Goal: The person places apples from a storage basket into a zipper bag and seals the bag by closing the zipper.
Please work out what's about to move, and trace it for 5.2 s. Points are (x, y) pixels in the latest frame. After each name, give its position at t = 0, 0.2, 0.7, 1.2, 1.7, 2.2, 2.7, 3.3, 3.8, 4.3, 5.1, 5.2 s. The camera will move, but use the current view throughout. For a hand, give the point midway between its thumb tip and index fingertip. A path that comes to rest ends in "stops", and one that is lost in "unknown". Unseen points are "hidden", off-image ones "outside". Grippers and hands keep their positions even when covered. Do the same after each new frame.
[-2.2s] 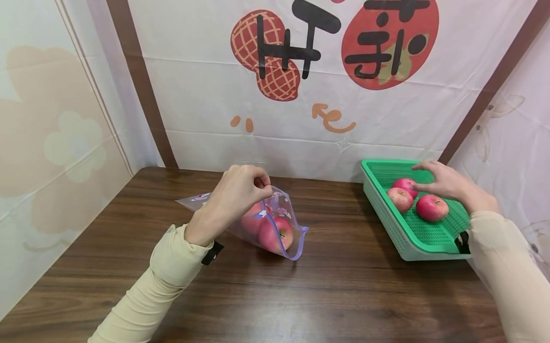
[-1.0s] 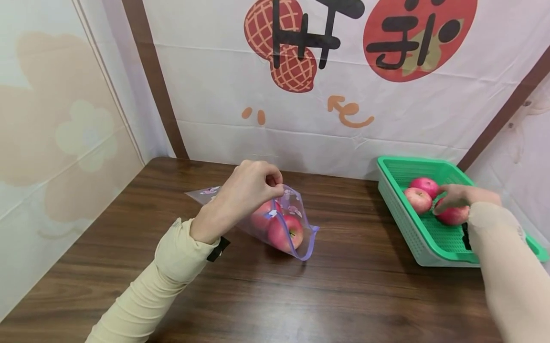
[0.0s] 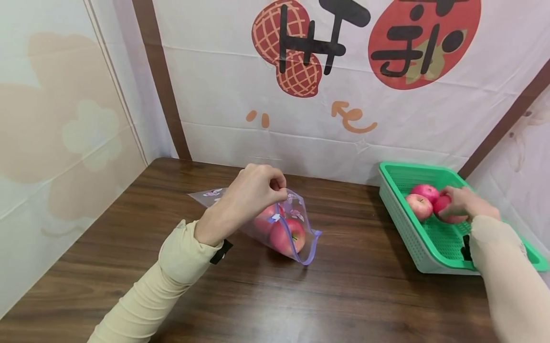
clear zipper bag with purple seal: (275, 223) (275, 223) (276, 224) (277, 224) (276, 223) (273, 219) (274, 212) (270, 207) (266, 198) (262, 201) (258, 206) (258, 206)
red apple: (445, 200) (444, 193) (434, 163) (399, 155) (341, 177) (313, 202) (309, 182) (291, 189) (286, 221) stops
left hand: (270, 194) (271, 194) (273, 193) (274, 193) (277, 191) (281, 176) (282, 156) (281, 155) (264, 145) (258, 153) (253, 165) (253, 165)

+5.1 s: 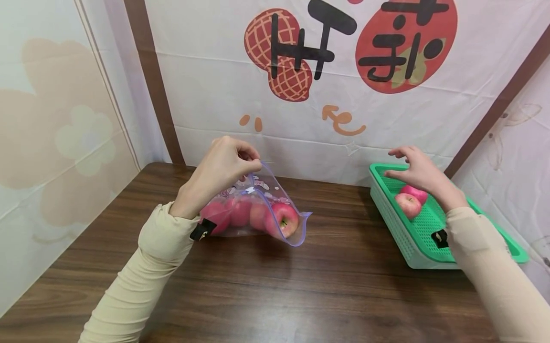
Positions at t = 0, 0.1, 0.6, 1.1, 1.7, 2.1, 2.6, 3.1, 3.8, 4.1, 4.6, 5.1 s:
pale pink apple: (408, 205) (408, 205) (408, 205) (408, 205) (403, 201) (403, 200) (405, 193) (406, 180) (396, 159) (386, 155) (363, 151) (343, 152)
right hand: (375, 164) (378, 166) (386, 176) (387, 191) (386, 198) (387, 199) (393, 190) (392, 178) (383, 158) (374, 154) (350, 151) (330, 153)

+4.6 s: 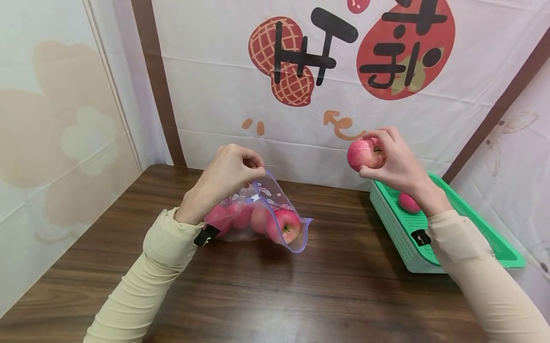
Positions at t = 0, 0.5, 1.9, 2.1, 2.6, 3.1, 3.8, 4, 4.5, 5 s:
clear zipper bag with purple seal: (254, 212) (255, 213) (260, 217) (260, 216) (261, 212) (265, 214) (265, 220) stops
pale pink apple: (365, 155) (346, 156) (294, 192) (290, 193) (260, 215) (248, 231) stops
left hand: (251, 174) (251, 175) (260, 178) (262, 175) (261, 172) (260, 175) (258, 183) stops
right hand: (352, 155) (332, 157) (280, 196) (272, 198) (269, 205) (316, 184) (367, 161) (377, 162) (389, 175) (394, 184)

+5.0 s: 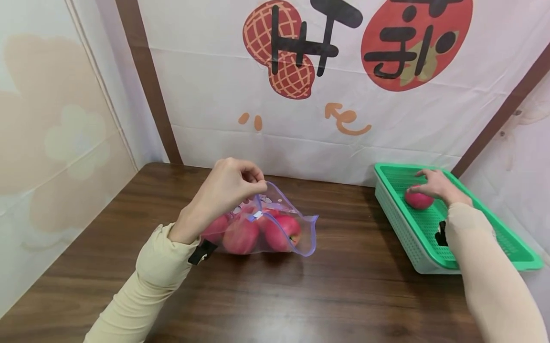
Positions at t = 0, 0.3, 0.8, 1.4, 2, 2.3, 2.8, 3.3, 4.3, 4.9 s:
bright pink-red apple: (419, 197) (415, 195) (418, 203) (425, 179) (407, 155) (387, 151) (336, 167) (307, 199) (281, 213) hidden
left hand: (251, 187) (249, 188) (250, 189) (251, 189) (252, 190) (253, 189) (254, 189) (255, 189) (263, 189) (264, 192)
right hand: (401, 183) (401, 190) (399, 200) (406, 176) (388, 155) (369, 148) (322, 166) (286, 199) (258, 218) (255, 224)

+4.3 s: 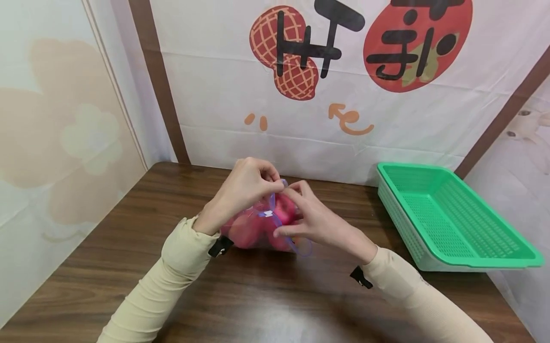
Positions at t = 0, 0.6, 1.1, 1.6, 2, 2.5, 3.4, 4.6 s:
clear zipper bag with purple seal: (262, 223) (260, 228) (259, 231) (258, 224) (256, 225) (271, 229) (260, 217) (258, 196)
pale pink apple: (246, 231) (246, 231) (246, 231) hidden hidden hidden (253, 236) (248, 217)
bright pink-red apple: (284, 206) hidden hidden hidden hidden hidden (279, 208) (264, 186)
left hand: (268, 186) (269, 189) (266, 207) (261, 233) (258, 235) (263, 219) (228, 178) (196, 148)
right hand: (263, 213) (260, 219) (267, 222) (268, 230) (267, 232) (272, 217) (287, 188) (318, 171)

